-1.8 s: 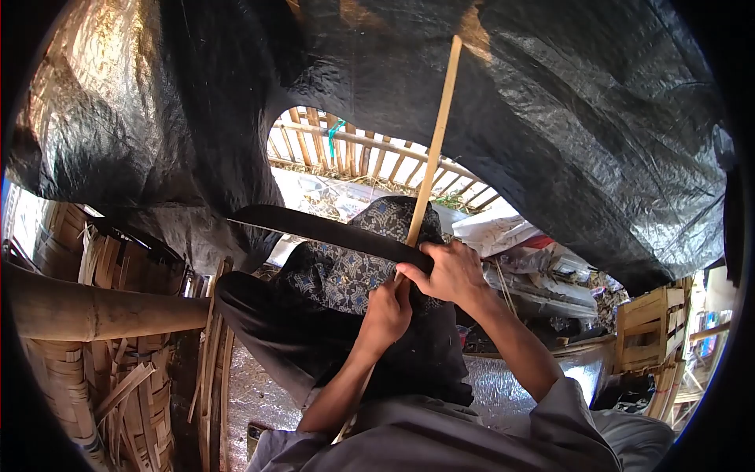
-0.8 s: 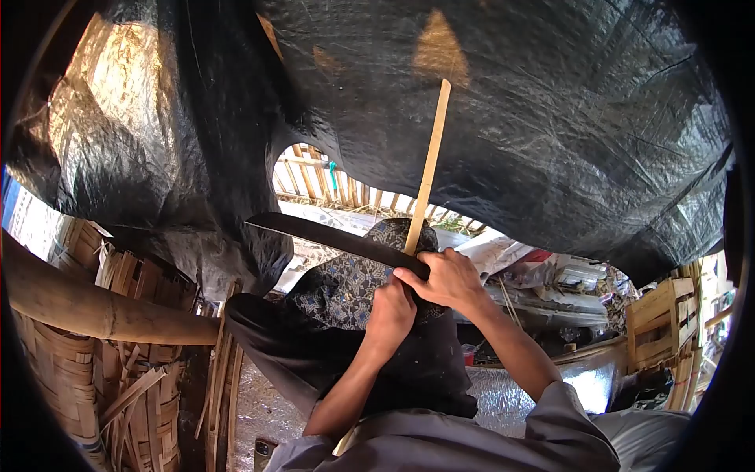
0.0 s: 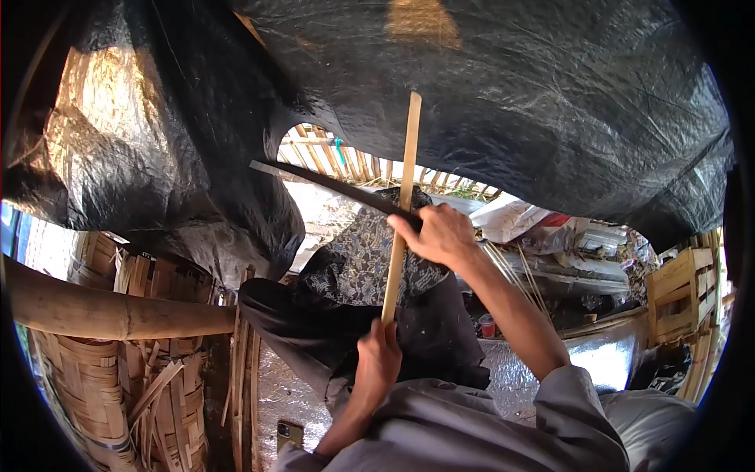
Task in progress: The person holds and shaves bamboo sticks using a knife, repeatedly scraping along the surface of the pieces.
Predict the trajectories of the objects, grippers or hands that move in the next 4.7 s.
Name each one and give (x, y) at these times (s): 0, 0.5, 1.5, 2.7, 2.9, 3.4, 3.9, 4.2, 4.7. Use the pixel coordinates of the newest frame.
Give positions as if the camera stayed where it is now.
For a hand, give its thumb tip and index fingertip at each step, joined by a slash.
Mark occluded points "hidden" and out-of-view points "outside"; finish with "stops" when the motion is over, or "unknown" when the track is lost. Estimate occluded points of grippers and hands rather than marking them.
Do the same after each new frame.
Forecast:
long dark-bladed knife: (352, 191) (351, 216) (381, 170) (375, 187) (379, 193) (427, 176) (390, 258) (391, 211) (386, 253)
flat bamboo strip: (400, 240) (411, 233) (402, 281) (401, 272) (396, 273) (399, 266) (402, 268) (401, 264) (404, 258)
left hand: (393, 326)/(388, 334) (396, 316)/(389, 323) (384, 386)/(380, 389) (402, 291)/(400, 309) (398, 293)/(397, 309) (402, 298)/(394, 296) (405, 300)/(402, 295) (402, 304)/(397, 290) (404, 292)/(400, 283)
right hand: (392, 223)/(429, 230) (402, 245)/(431, 239) (423, 207)/(448, 219) (415, 213)/(444, 214) (421, 209)/(452, 212) (464, 215)/(472, 230) (439, 278)/(463, 266) (435, 247)/(457, 246) (433, 263)/(459, 250)

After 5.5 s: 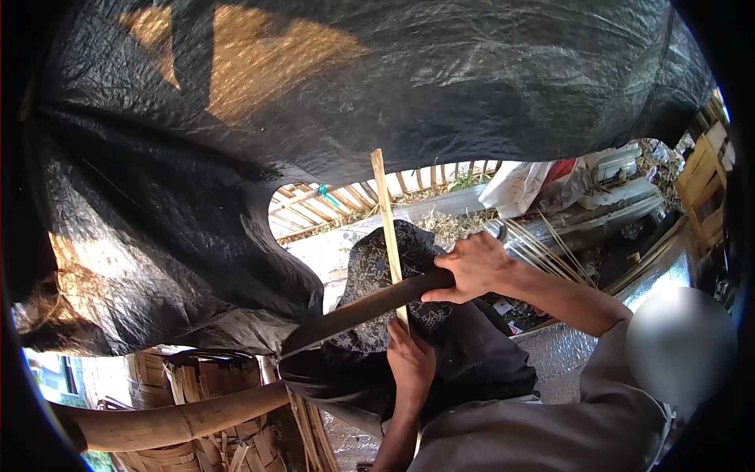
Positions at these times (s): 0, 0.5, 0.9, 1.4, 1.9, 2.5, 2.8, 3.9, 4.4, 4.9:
long dark-bladed knife: (377, 303) (375, 306) (374, 306) (372, 297) (375, 308) (354, 216) (379, 316) (346, 178) (376, 128) (397, 320)
flat bamboo strip: (399, 295) (401, 297) (399, 290) (401, 298) (394, 263) (389, 266) (392, 259) (396, 273) (397, 271) (406, 267)
left hand: (410, 333)/(400, 318) (405, 338)/(416, 353) (401, 327)/(414, 345) (410, 392)/(417, 396) (405, 334)/(413, 351) (403, 332)/(413, 347) (405, 334)/(415, 349) (410, 337)/(419, 354) (411, 351)/(419, 366) (400, 362)/(418, 382)
right hand: (428, 300)/(457, 269) (427, 312)/(452, 287) (425, 303)/(456, 276) (422, 297)/(446, 262) (417, 298)/(441, 262) (404, 239)/(435, 220) (414, 296)/(439, 261) (404, 206)/(438, 201) (421, 162)/(455, 164) (439, 300)/(450, 260)

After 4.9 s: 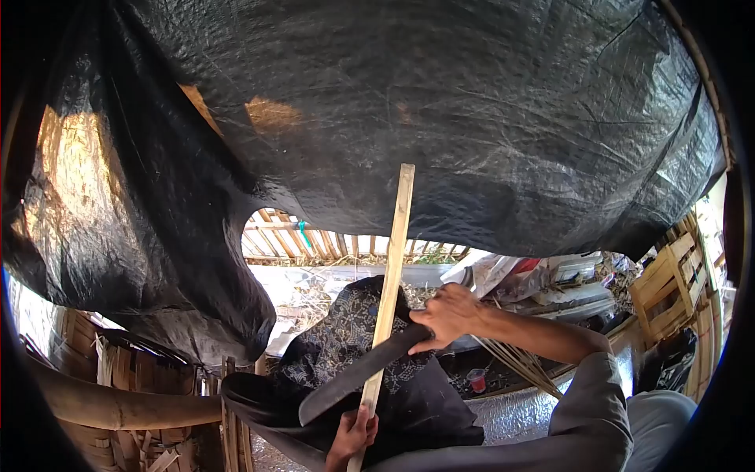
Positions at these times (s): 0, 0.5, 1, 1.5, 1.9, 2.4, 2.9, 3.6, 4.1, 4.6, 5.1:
long dark-bladed knife: (372, 363) (347, 340) (359, 306) (354, 341) (348, 323) (356, 341) (362, 353) (360, 304) (355, 334) (348, 336) (350, 307)
flat bamboo strip: (385, 319) (380, 320) (378, 324) (380, 322) (374, 328) stops
left hand: (363, 404)/(375, 425) (374, 368)/(379, 380) (371, 364)/(381, 384) (372, 367)/(381, 385) (370, 366)/(376, 381) (373, 365)/(378, 380) (373, 367)/(381, 384) (378, 360)/(383, 376) (376, 361)/(381, 377) (370, 352)/(377, 370) (375, 349)/(381, 367)
right hand: (416, 352)/(430, 320) (394, 345)/(416, 319) (408, 317)/(427, 306) (403, 343)/(423, 317) (397, 338)/(419, 317) (401, 349)/(422, 326) (406, 342)/(432, 321) (409, 319)/(435, 308) (405, 330)/(428, 314) (396, 348)/(419, 323) (398, 317)/(426, 302)

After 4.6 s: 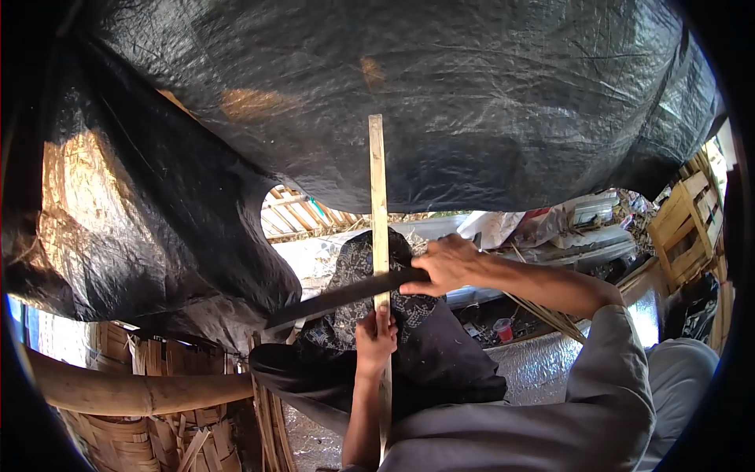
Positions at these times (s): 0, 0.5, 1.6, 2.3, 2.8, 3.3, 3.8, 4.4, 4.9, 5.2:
long dark-bladed knife: (359, 290) (357, 261) (370, 263) (370, 200) (358, 277) (349, 265) (369, 214) (372, 178) (356, 299) (348, 240)
flat bamboo strip: (381, 281) (385, 280) (384, 272) (382, 262) (378, 264) (374, 274) (384, 282) (379, 304) (386, 292) (382, 293)
left hand: (382, 304)/(392, 322) (387, 301)/(395, 319) (384, 306)/(391, 321) (380, 304)/(387, 315) (376, 279)/(377, 283) (376, 283)/(379, 300) (384, 292)/(389, 313) (381, 316)/(384, 335) (387, 308)/(391, 326) (384, 306)/(388, 324)
right hand: (406, 296)/(429, 270) (404, 264)/(433, 248) (411, 239)/(432, 219) (417, 221)/(434, 227) (401, 271)/(420, 248) (399, 270)/(420, 251) (415, 233)/(436, 234) (411, 219)/(435, 232) (401, 299)/(423, 276) (398, 263)/(424, 259)

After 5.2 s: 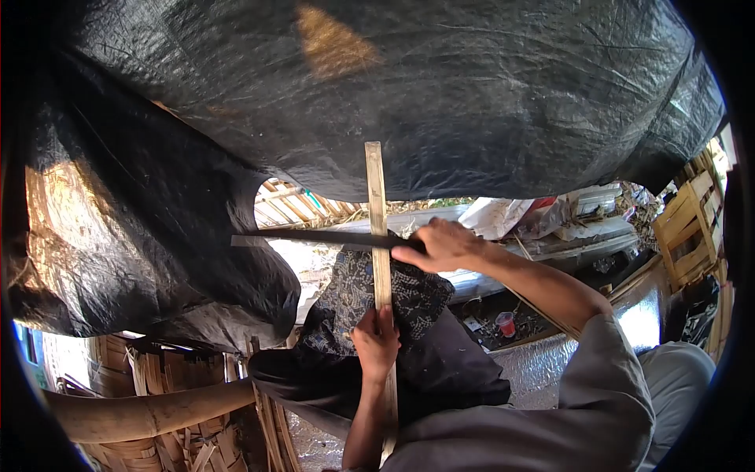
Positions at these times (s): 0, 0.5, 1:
long dark-bladed knife: (342, 237) (359, 246) (361, 254)
right hand: (398, 259)/(425, 253) (415, 249)/(437, 234) (412, 261)/(432, 244)

